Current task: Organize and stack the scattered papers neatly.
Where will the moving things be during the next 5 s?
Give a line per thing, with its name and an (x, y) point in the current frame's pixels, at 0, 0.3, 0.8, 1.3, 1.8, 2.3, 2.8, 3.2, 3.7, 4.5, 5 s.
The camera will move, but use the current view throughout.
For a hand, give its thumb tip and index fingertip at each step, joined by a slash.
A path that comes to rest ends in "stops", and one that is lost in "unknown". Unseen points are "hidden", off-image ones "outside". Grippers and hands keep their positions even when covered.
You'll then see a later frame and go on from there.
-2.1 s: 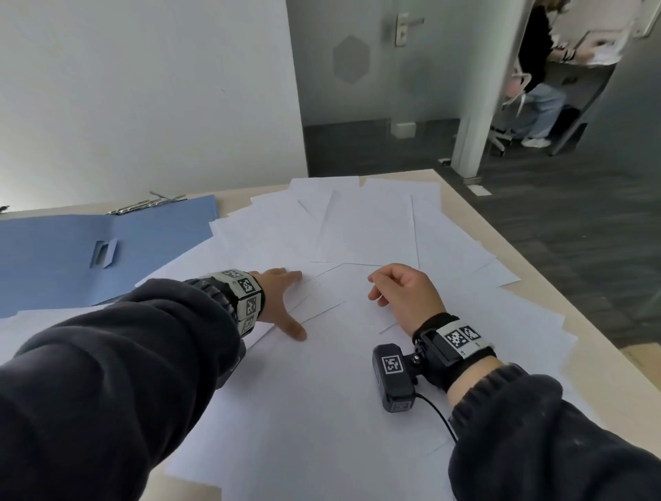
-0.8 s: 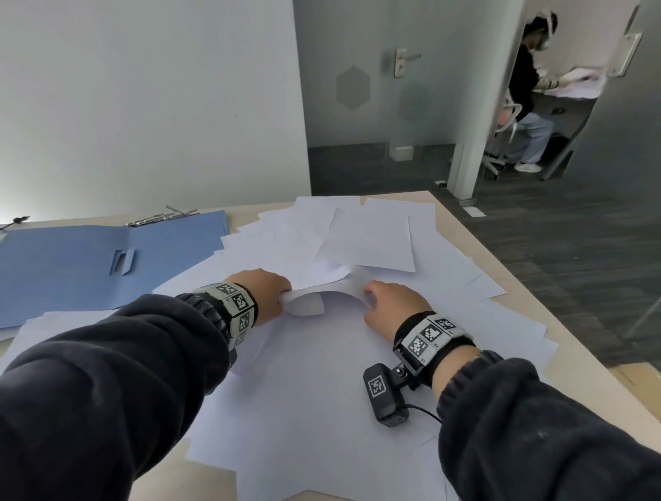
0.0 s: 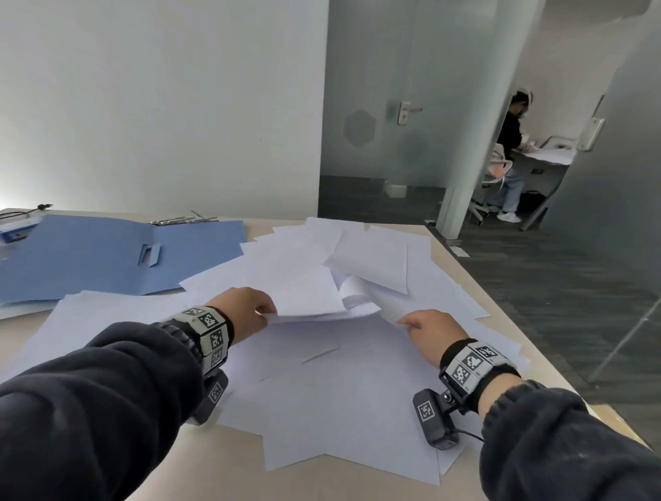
white paper sheet: (305, 291) (307, 315) (302, 317) (286, 268) (350, 329) (308, 291) (324, 327) (332, 325) (307, 264) (322, 285) (338, 310)
white paper sheet: (387, 300) (381, 304) (390, 315) (384, 328) (389, 345) (386, 332) (403, 324) (401, 334) (361, 335) (363, 319) (365, 343)
left hand: (263, 318)/(272, 318) (277, 351)/(277, 341) (255, 327)/(250, 331) (234, 285)/(239, 282) (344, 354)/(320, 352) (275, 305)/(275, 300) (324, 396)/(324, 343) (283, 331)/(281, 342) (281, 291)/(277, 302) (268, 282)/(272, 302) (276, 327)/(301, 321)
right hand: (417, 328)/(397, 324) (420, 324)/(404, 325) (429, 332)/(412, 336) (407, 364)/(396, 370) (389, 309)/(378, 339) (431, 334)/(427, 339) (442, 338)/(448, 340) (461, 342)/(457, 342) (418, 311)/(417, 310) (431, 294)/(424, 290) (445, 330)/(427, 335)

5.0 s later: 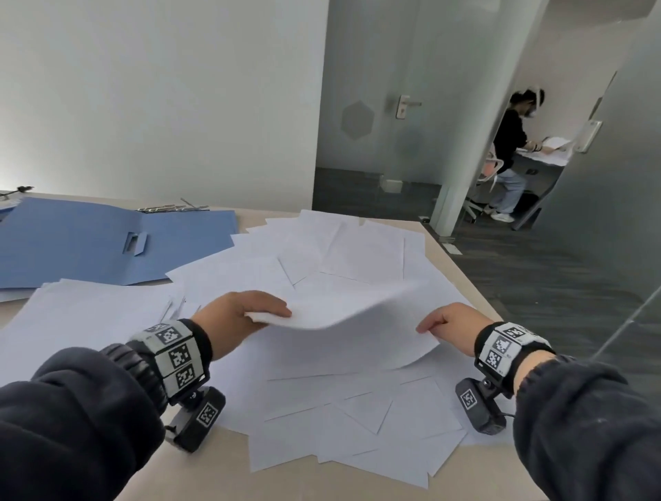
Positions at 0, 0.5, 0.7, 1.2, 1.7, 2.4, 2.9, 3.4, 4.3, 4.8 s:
white paper sheet: (330, 308) (343, 338) (323, 329) (323, 329) (323, 329) (323, 329) hidden hidden hidden hidden
white paper sheet: (236, 277) (236, 277) (236, 277) (236, 277) (246, 247) (273, 258) (307, 341) hidden hidden hidden
white paper sheet: (366, 253) (366, 253) (366, 253) (366, 253) (359, 237) (385, 238) (339, 308) (363, 325) hidden hidden
left hand: (265, 323)/(291, 317) (249, 348)/(305, 344) (262, 323)/(295, 307) (232, 289)/(209, 259) (201, 242)/(201, 244) (218, 271)/(220, 274) (292, 357)/(296, 349) (289, 303)/(284, 306) (346, 308)/(312, 299) (343, 312)/(323, 300)
right hand: (438, 329)/(420, 334) (420, 295)/(412, 299) (387, 280)/(389, 281) (350, 275)/(351, 258) (359, 262)/(360, 267) (425, 235)/(421, 243) (353, 305)/(347, 314) (348, 332)/(345, 339) (405, 339)/(397, 346) (407, 338)/(396, 343)

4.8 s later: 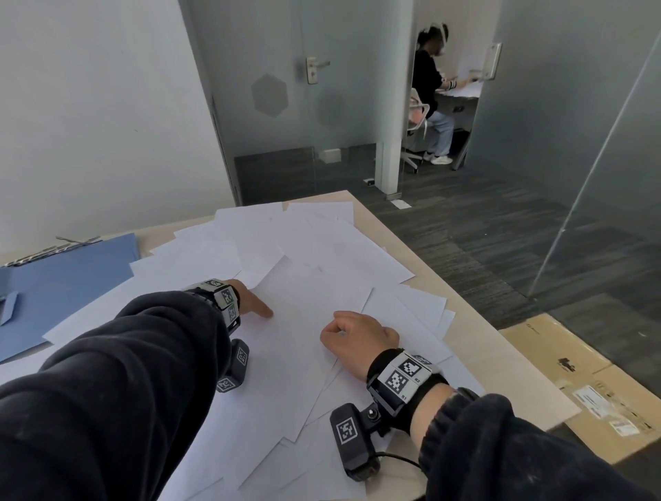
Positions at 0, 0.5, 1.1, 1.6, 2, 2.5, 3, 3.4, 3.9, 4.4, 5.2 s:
stack of white papers: (299, 346) (299, 339) (280, 347) (212, 350) (221, 361) (224, 384) (240, 396) (184, 281) (196, 301) (217, 293) (129, 339)
left hand: (268, 316)/(242, 310) (269, 311)/(245, 304) (229, 332)/(222, 323) (146, 370)/(143, 361) (164, 368)/(153, 358) (162, 376)/(172, 369) (184, 382)/(188, 373) (129, 315)/(129, 282) (154, 308)/(135, 279) (175, 313)/(167, 292) (63, 409)/(84, 356)
right hand: (329, 330)/(323, 337) (328, 331)/(321, 337) (347, 303)/(341, 312) (352, 307)/(352, 311) (333, 311)/(335, 316) (308, 313)/(312, 318) (286, 353)/(292, 355) (278, 295)/(276, 286) (248, 297)/(256, 279) (263, 304)/(267, 293) (209, 327)/(198, 331)

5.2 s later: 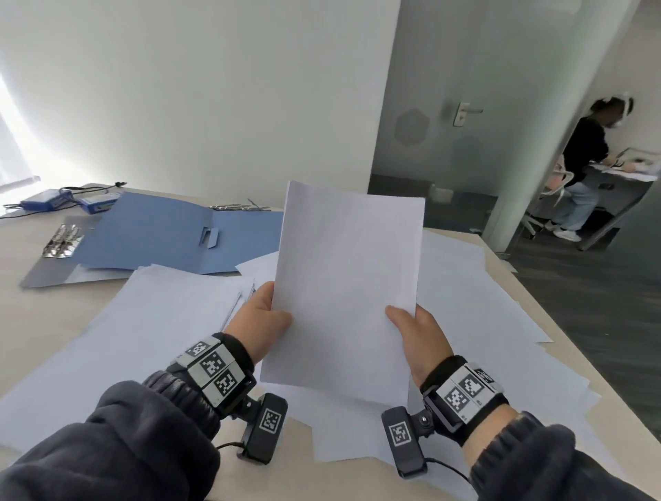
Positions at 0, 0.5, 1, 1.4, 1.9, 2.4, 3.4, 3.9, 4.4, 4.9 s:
stack of white papers: (346, 292) (185, 344) (192, 310) stops
small bunch of white papers: hidden hidden hidden hidden hidden (451, 284) (459, 287) (456, 290) (458, 300) (473, 314)
left hand: (285, 322)/(299, 292) (60, 354)/(91, 322) (102, 334)/(110, 309) (262, 329)/(269, 312) (361, 317)/(363, 305) (387, 278)/(382, 276) (403, 302)/(407, 287) (402, 306)/(404, 291) (415, 319)/(423, 305) (446, 339)/(449, 327)
right hand: (385, 308)/(376, 307) (211, 353)/(204, 354) (226, 342)/(229, 351) (339, 359)/(335, 370) (478, 351)/(471, 359) (455, 331)/(466, 315) (466, 336)/(467, 321) (461, 332)/(471, 325) (476, 316)/(491, 324) (499, 348)/(479, 341)

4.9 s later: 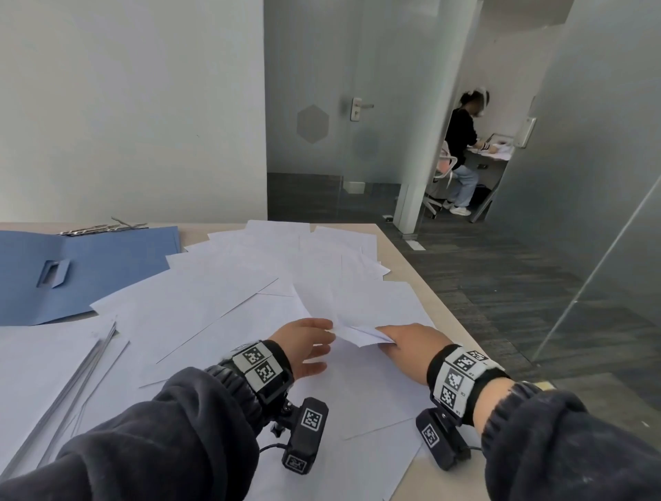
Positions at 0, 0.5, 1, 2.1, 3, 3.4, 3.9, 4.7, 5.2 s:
small bunch of white papers: (356, 310) (368, 319) (365, 331) (345, 323) (359, 311) (354, 318) (362, 322) (365, 317) (366, 317)
white paper sheet: (186, 305) (186, 305) (186, 305) (186, 305) (220, 262) (305, 271) (297, 275) stops
left hand: (332, 342)/(335, 328) (322, 330)/(321, 324) (339, 343)/(340, 345) (287, 310)/(281, 320) (232, 284)/(228, 288) (279, 269)/(276, 278) (264, 301)/(278, 276) (260, 298)/(283, 277) (258, 278)/(278, 274)
right hand: (383, 339)/(367, 334) (385, 364)/(364, 347) (373, 383)/(350, 361) (380, 326)/(377, 317) (392, 317)/(386, 319) (389, 319)/(382, 319) (390, 319)/(383, 319) (392, 317)/(384, 314) (394, 315)/(386, 311)

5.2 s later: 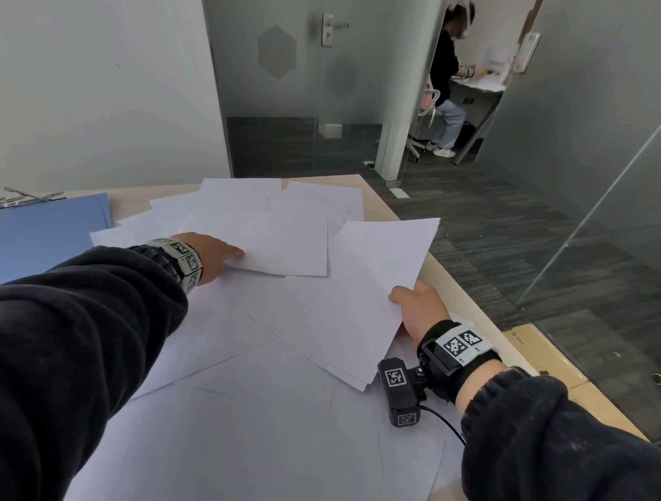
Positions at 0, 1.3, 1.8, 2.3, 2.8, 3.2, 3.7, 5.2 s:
small bunch of white papers: (356, 300) (314, 342) (367, 309) (424, 293) (335, 341) (322, 342) (440, 290) (473, 301)
white paper sheet: (271, 244) (247, 350) hidden hidden hidden hidden hidden hidden
white paper sheet: hidden hidden (172, 314) (208, 303) (265, 295) (246, 336) hidden hidden
left hand: (216, 258)/(242, 250) (342, 390)/(319, 377) (199, 402)/(193, 332) (173, 352)/(175, 355) (275, 326)/(279, 331) (345, 393)/(350, 381) (243, 430)/(264, 346) (389, 408)/(389, 353)
right hand: (391, 295)/(381, 289) (342, 355)/(335, 352) (402, 331)/(398, 319) (421, 319)/(427, 322) (367, 340)/(352, 324) (349, 357)/(339, 351) (455, 315)/(454, 314) (487, 329)/(488, 317)

